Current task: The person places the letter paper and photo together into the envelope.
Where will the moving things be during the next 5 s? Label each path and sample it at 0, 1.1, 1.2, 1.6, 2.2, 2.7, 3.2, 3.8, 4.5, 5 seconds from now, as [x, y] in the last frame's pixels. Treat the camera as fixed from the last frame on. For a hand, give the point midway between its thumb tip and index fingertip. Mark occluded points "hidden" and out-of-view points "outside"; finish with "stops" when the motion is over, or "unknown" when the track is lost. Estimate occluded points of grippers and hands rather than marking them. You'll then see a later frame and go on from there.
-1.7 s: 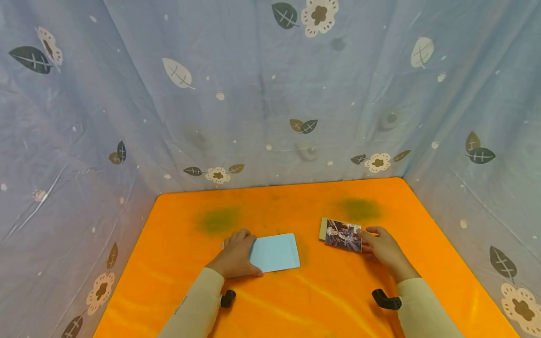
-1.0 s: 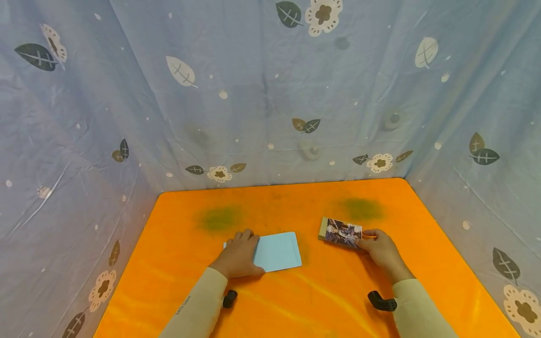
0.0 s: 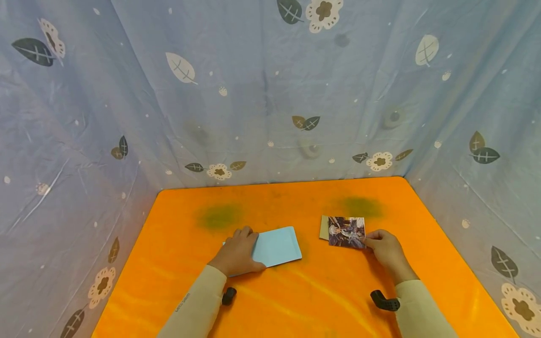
glossy printed photo: [347, 232] [337, 237] [337, 237] [331, 238] [326, 239] [323, 240] [320, 242] [319, 243] [314, 247] [312, 248]
right hand: [366, 240] [357, 237] [356, 236] [351, 238] [346, 240] [342, 242] [339, 243] [338, 243] [332, 247] [330, 249]

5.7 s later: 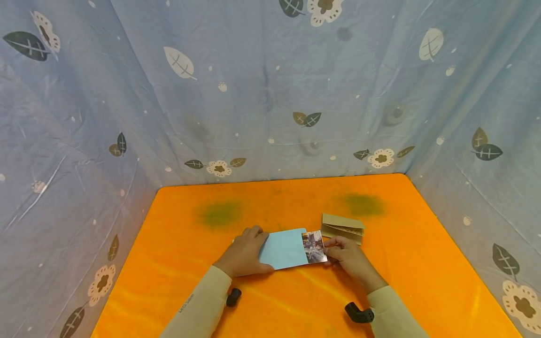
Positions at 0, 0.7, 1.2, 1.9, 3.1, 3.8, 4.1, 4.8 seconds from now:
right hand: [326, 250] [322, 253] [318, 254] [315, 255] [314, 258] [315, 259] [314, 258] [337, 238]

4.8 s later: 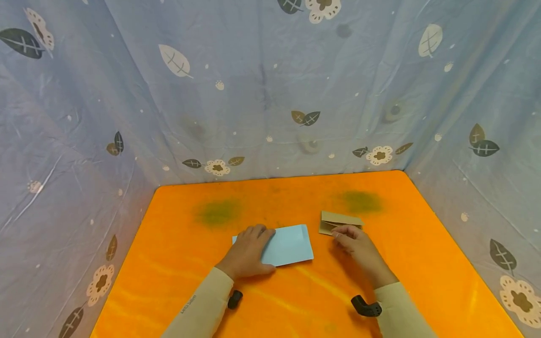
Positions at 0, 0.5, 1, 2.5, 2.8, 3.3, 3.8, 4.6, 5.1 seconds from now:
right hand: [337, 235] [359, 221] [368, 219] [371, 217] [366, 220] stops

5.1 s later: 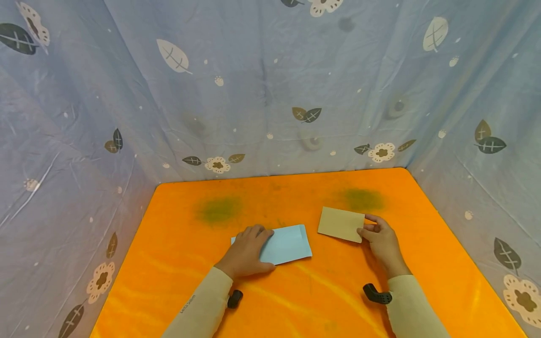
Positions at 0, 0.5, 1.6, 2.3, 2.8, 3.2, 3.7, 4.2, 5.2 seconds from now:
folded tan letter paper: [341, 224] [342, 224] [331, 232] [325, 237] [325, 236] [324, 239] [321, 241] [318, 241] [316, 241]
right hand: [364, 222] [366, 222] [354, 228] [347, 231] [347, 232] [346, 234] [342, 235] [340, 235] [338, 234]

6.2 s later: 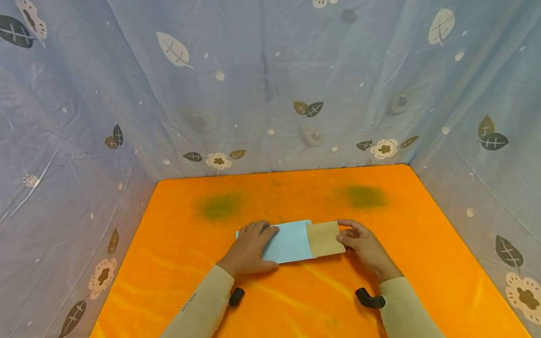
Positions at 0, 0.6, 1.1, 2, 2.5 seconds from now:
right hand: [340, 231] [345, 229] [335, 231] [331, 235] [328, 237]

